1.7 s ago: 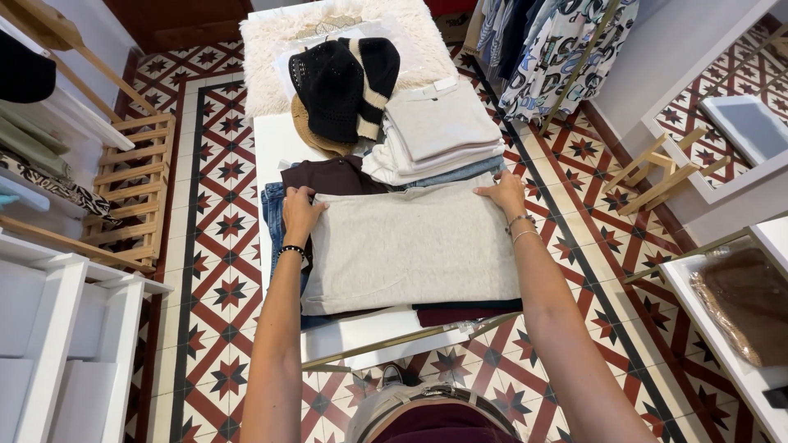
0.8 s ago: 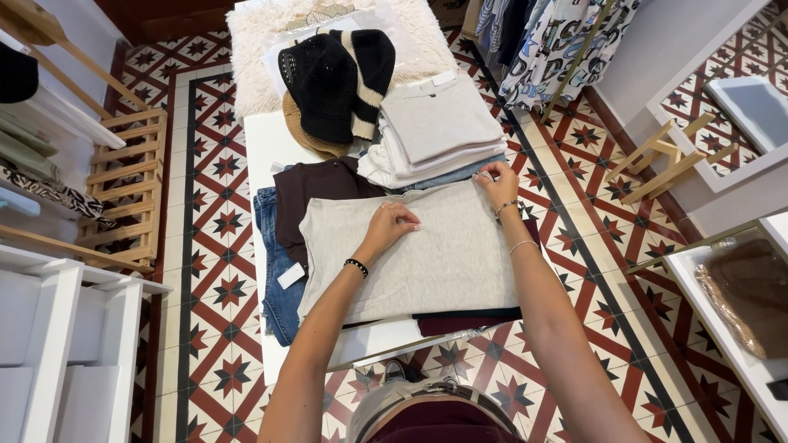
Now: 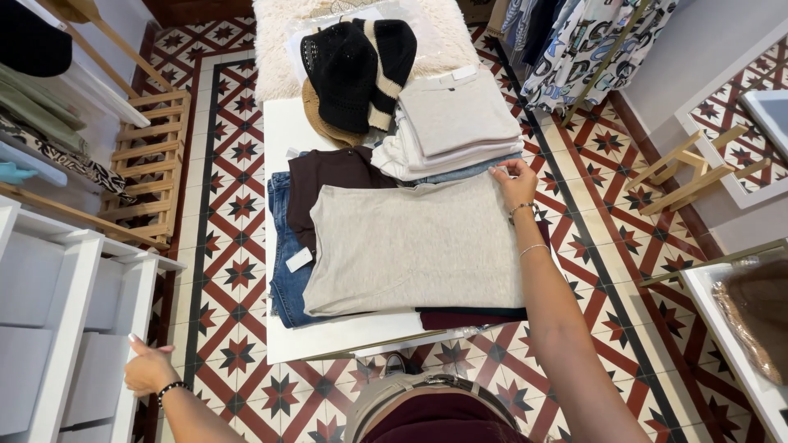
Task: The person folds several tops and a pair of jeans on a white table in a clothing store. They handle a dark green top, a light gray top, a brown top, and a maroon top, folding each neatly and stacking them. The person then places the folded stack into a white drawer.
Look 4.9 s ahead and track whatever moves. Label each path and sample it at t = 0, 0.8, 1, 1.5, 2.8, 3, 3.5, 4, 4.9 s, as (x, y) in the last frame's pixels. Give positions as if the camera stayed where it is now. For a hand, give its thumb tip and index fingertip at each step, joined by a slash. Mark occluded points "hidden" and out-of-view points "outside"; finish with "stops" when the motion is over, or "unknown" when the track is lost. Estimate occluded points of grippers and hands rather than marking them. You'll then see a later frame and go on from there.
light gray top: (415, 249) (425, 253) (426, 263) (427, 263) (372, 260) (363, 260) (364, 260) (360, 268) (342, 216)
left hand: (132, 327)/(161, 346) (336, 203)/(333, 192) (329, 209)/(326, 203) (326, 207)/(328, 205) (342, 241)/(375, 218) (276, 256)/(312, 219) (403, 228)/(402, 201) (389, 232)/(393, 217) (291, 261)/(293, 263)
right hand: (490, 169)/(498, 169) (516, 202)/(518, 186) (519, 249)/(516, 235) (507, 222)/(512, 212) (402, 251)/(407, 217) (365, 257)/(373, 224) (394, 293)/(417, 267) (395, 290)/(415, 274) (408, 237)/(406, 238)

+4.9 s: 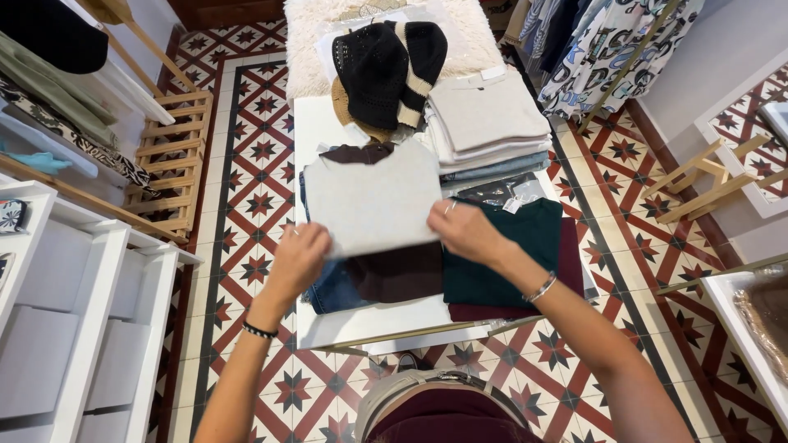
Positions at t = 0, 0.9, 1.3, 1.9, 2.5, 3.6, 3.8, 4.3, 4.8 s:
light gray top: (373, 203) (382, 239) (382, 239) (382, 239) (378, 242) (462, 218) (521, 241) (516, 253) (523, 256)
dark green top: (502, 252) (502, 252) (508, 250) (536, 257) (584, 294) (584, 294) (584, 294) hidden hidden
brown top: (392, 271) (392, 271) (392, 271) (392, 271) (392, 271) (392, 271) (392, 271) (392, 271) (378, 226)
left hand: (322, 246)/(325, 246) (462, 296)/(461, 270) (476, 299)/(493, 269) (474, 301)/(505, 279) (354, 277)/(336, 286) (420, 245)/(404, 191) (482, 261)/(474, 208) (464, 272)/(459, 232) (337, 213)/(314, 209)
right hand: (436, 226)/(435, 226) (540, 264)/(575, 259) (527, 258)/(559, 256) (540, 264)/(557, 233) (424, 264)/(443, 263) (514, 232)/(524, 173) (576, 259)/(587, 202) (574, 273)/(588, 230) (406, 278)/(411, 253)

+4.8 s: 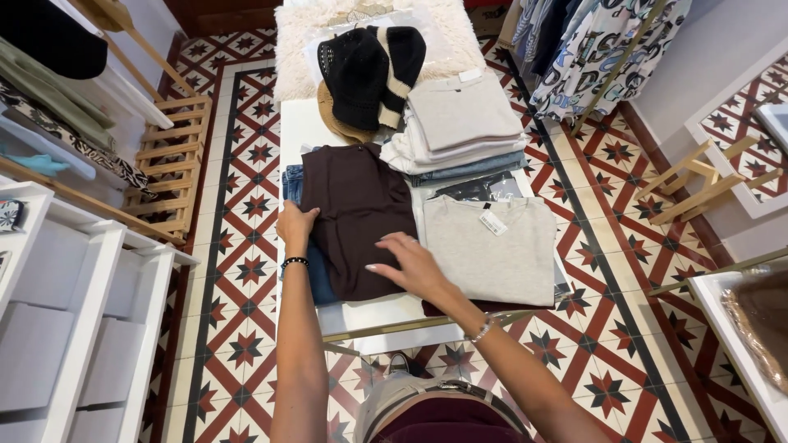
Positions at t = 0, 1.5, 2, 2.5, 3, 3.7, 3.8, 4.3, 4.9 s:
brown top: (357, 221) (327, 192) (314, 242) (325, 264) (329, 268) (322, 264) (323, 263) (325, 254) (316, 252)
left hand: (317, 208)/(294, 205) (209, 184)/(194, 196) (178, 180)/(176, 173) (233, 206)/(242, 201) (265, 211)/(274, 203) (320, 339)/(336, 299) (320, 331)/(337, 304) (287, 302)/(287, 286) (227, 267)/(228, 276)
right hand: (372, 267)/(378, 244) (458, 124)/(445, 126) (440, 146)/(439, 143) (407, 217)/(394, 215) (375, 233)/(380, 221) (344, 339)/(332, 290) (354, 337)/(336, 296) (390, 289)/(390, 275) (396, 257)/(406, 261)

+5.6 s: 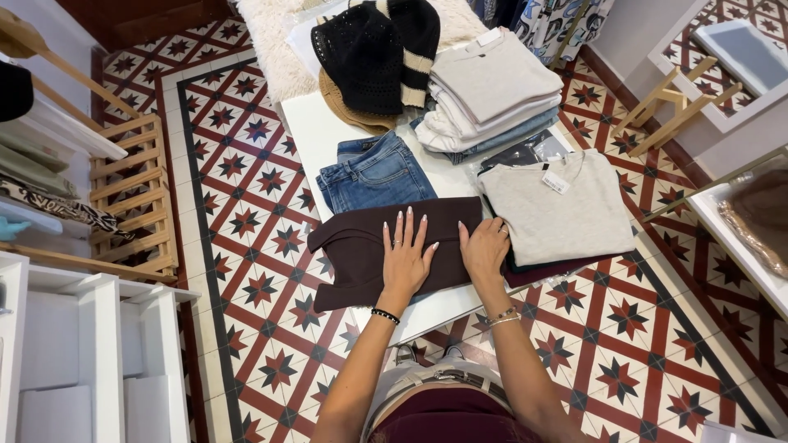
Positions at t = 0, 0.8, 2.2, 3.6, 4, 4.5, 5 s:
brown top: (394, 252) (356, 257) (354, 261) (402, 229) (411, 234) stops
left hand: (437, 245)/(426, 216) (339, 233)/(354, 206) (376, 232)/(376, 209) (363, 246)/(365, 235) (391, 233)/(362, 214) (445, 247)/(435, 223) (507, 196)/(483, 182)
right hand: (458, 223)/(483, 229) (409, 213)/(415, 206) (373, 292)/(395, 271) (443, 228)/(453, 215) (402, 239)/(417, 202) (525, 247)/(527, 253) (591, 175)/(610, 170)

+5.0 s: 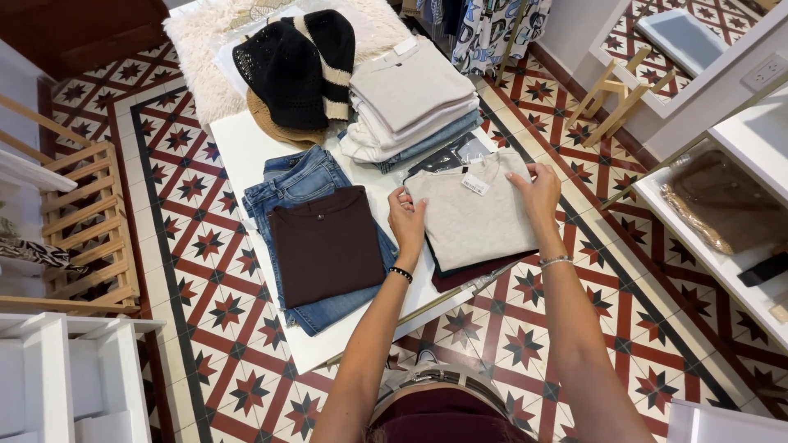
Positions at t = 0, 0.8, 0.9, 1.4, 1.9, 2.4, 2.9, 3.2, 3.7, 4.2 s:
light gray top: (474, 212) (477, 211) (476, 213) (475, 203) (471, 197) (312, 197) (317, 235) (322, 240) (322, 240) (331, 242)
dark green top: (441, 269) (415, 215) (415, 215) (415, 211) (471, 244) (360, 248) (250, 252) (249, 235) (239, 239) (247, 246)
maroon top: (474, 272) (474, 272) (474, 272) (474, 272) (474, 272) (474, 272) (474, 272) (474, 272) (474, 272) (472, 219)
left hand: (427, 202)/(404, 190) (446, 268)/(433, 265) (444, 269)/(432, 264) (426, 249)/(420, 253) (437, 224)/(397, 200) (278, 251)/(240, 210) (280, 255)/(250, 226) (284, 264)/(259, 255) (293, 271)/(275, 275) (341, 241)/(320, 217)
right hand: (506, 175)/(524, 168) (521, 222)/(547, 232) (522, 225)/(545, 232) (515, 214)/(527, 217) (502, 202)/(521, 153) (359, 213)/(385, 148) (339, 232)/(370, 187) (349, 245)/(382, 213) (336, 232)/(355, 214) (420, 184)/(418, 163)

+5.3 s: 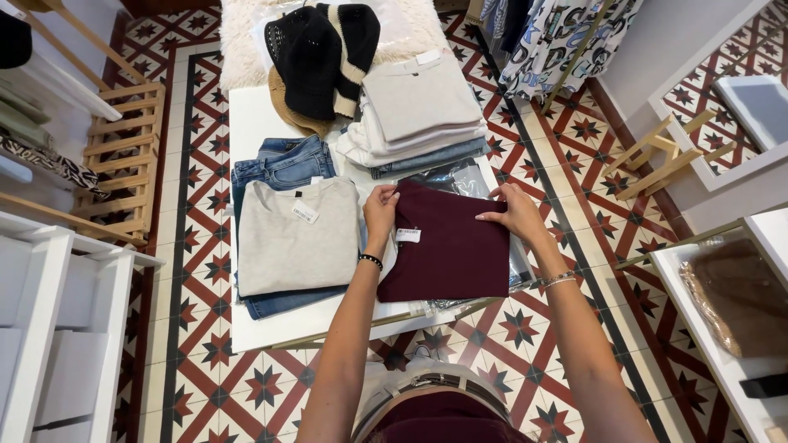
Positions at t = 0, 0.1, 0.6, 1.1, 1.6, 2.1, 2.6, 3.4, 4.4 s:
maroon top: (448, 242) (449, 245) (446, 220) (441, 204) (450, 218) (429, 128) (446, 242) (444, 246) (456, 241)
left hand: (398, 195)/(394, 188) (406, 195)/(402, 186) (406, 134)/(405, 123) (317, 59)/(309, 57) (304, 182)/(303, 167) (241, 79)/(249, 69) (364, 304)/(368, 292) (356, 318)/(356, 326) (365, 219)/(369, 202)
right hand: (478, 222)/(490, 201) (475, 222)/(488, 194) (486, 241)/(482, 225) (538, 240)/(498, 200) (582, 178)/(590, 162) (607, 10)/outside (564, 245)/(558, 243) (535, 213)/(549, 221) (514, 185)/(513, 175)

